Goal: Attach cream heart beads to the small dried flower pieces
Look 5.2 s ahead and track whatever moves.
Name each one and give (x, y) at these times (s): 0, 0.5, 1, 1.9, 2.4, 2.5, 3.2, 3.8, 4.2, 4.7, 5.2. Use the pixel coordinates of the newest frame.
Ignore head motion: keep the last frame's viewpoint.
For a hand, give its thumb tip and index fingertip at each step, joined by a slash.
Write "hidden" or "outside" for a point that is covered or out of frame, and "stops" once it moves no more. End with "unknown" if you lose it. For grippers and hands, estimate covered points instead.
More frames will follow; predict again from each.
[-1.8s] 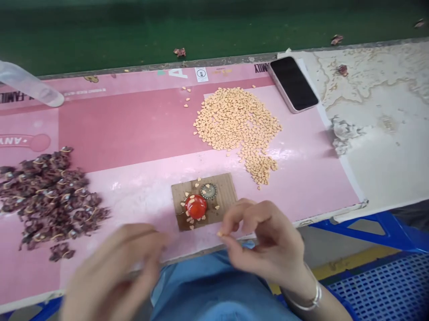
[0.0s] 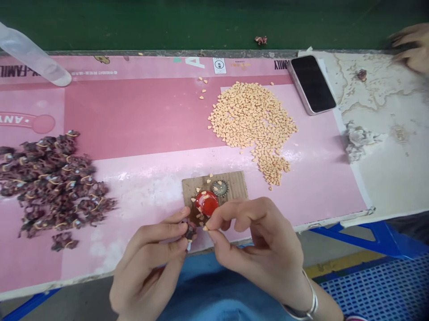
dark purple dried flower piece: (190, 234) (200, 230) (147, 110) (181, 28) stops
dark purple dried flower piece: hidden hidden hidden hidden (105, 210) (107, 208) (131, 212) hidden hidden (212, 246) (220, 249)
cream heart bead: hidden hidden hidden hidden (233, 199) (228, 195) (218, 200) (215, 236) (202, 235) (204, 242) (206, 241)
left hand: (176, 239)/(184, 249) (192, 236)/(197, 247) (142, 127)/(121, 101) (117, 86)/(99, 77) (100, 219)/(96, 206) (104, 214)/(100, 206) (126, 215)/(144, 203) (180, 237)/(184, 230) (193, 234)/(190, 223) (192, 239)/(190, 234) (188, 245)/(188, 245)
right hand: (218, 222)/(240, 241) (216, 237)/(205, 254) (303, 187)/(302, 185) (288, 180)/(283, 183) (243, 199)/(247, 219) (235, 197)/(238, 217) (227, 199)/(231, 221) (222, 224)/(245, 269) (208, 229)/(217, 267) (207, 237)/(215, 269) (213, 241)/(211, 262)

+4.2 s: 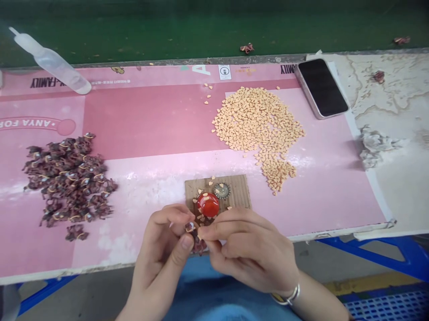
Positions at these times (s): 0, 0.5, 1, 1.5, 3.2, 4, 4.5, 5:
dark purple dried flower piece: hidden (201, 240) (207, 243) (200, 224) (266, 26) stops
dark purple dried flower piece: hidden hidden hidden hidden hidden (135, 194) (140, 206) (168, 227)
cream heart bead: hidden hidden hidden hidden hidden hidden (249, 205) (218, 204)
left hand: (191, 232)/(189, 222) (190, 238)/(188, 232) (186, 243)/(185, 243) (177, 234)/(181, 246) unknown
right hand: (206, 230)/(212, 266) (205, 238)/(211, 269) (210, 241)/(208, 262) (208, 254)/(201, 269) (288, 189)/(280, 189) (286, 193)/(274, 194) (260, 202)/(259, 213) (230, 205)/(231, 228)

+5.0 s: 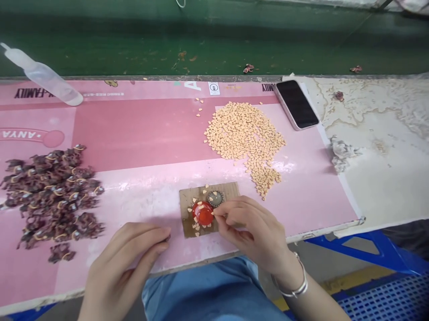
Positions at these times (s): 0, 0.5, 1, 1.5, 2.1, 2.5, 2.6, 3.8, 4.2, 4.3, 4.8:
dark purple dried flower piece: (166, 238) (187, 246) (197, 250) (201, 234) (141, 61) (238, 68) stops
cream heart bead: (213, 212) (213, 244) (205, 246) (212, 229) hidden hidden hidden hidden hidden hidden hidden
left hand: (158, 239)/(168, 237) (181, 235)/(182, 218) (193, 238)/(196, 226) (202, 219)/(208, 216) (149, 66)/(138, 56) (101, 132)/(104, 141) (97, 163)/(95, 167) unknown
right hand: (225, 212)/(226, 235) (219, 230)/(247, 272) (215, 242)/(214, 268) (233, 234)/(234, 247) (324, 198)/(324, 202) (306, 191)/(304, 189) (300, 190)/(301, 188) (288, 194)/(282, 191) (285, 188)/(275, 189) (287, 190)/(279, 190) (223, 213)/(227, 232)

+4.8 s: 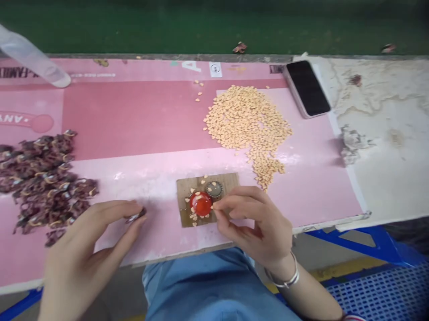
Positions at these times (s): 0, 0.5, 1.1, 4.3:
dark purple dried flower piece: (137, 215) (161, 218) (190, 239) hidden
cream heart bead: (212, 207) (209, 206) (199, 233) hidden
left hand: (136, 218)/(140, 213) (144, 219)/(157, 211) (171, 242)/(176, 252) unknown
right hand: (221, 205)/(223, 224) (218, 203)/(217, 223) (208, 224)/(231, 262) (291, 175)/(291, 175)

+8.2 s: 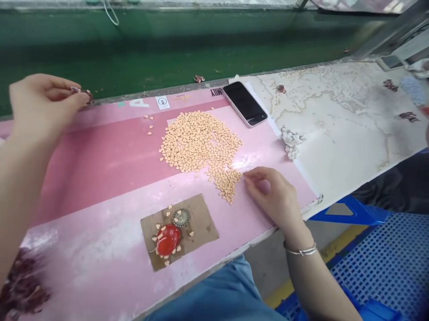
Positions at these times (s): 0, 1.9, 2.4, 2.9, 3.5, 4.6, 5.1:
dark purple dried flower piece: (84, 94) (151, 97) stops
dark purple dried flower piece: hidden hidden hidden (98, 289) (120, 293) (170, 289) hidden
cream heart bead: hidden hidden hidden (173, 246) (171, 244) (153, 294) hidden
right hand: (248, 179)/(246, 176) (253, 186)/(248, 186) (251, 188)/(248, 190) (184, 240)/(181, 257) (183, 238)/(178, 249) (169, 287)/(159, 315) (198, 269)/(178, 280)

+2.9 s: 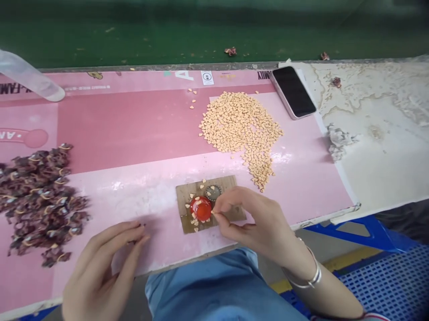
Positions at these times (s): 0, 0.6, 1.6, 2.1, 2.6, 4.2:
dark purple dried flower piece: (141, 232) (156, 241) (195, 251) hidden hidden (165, 48)
cream heart bead: (212, 211) (210, 209) (198, 245) hidden hidden hidden
left hand: (135, 235)/(141, 234) (152, 242)/(151, 235) (188, 260)/(195, 270) unknown
right hand: (222, 209)/(223, 221) (221, 207)/(221, 213) (210, 244)/(209, 261) (245, 233)/(228, 237) (283, 174)/(275, 180) (223, 213)/(215, 228)

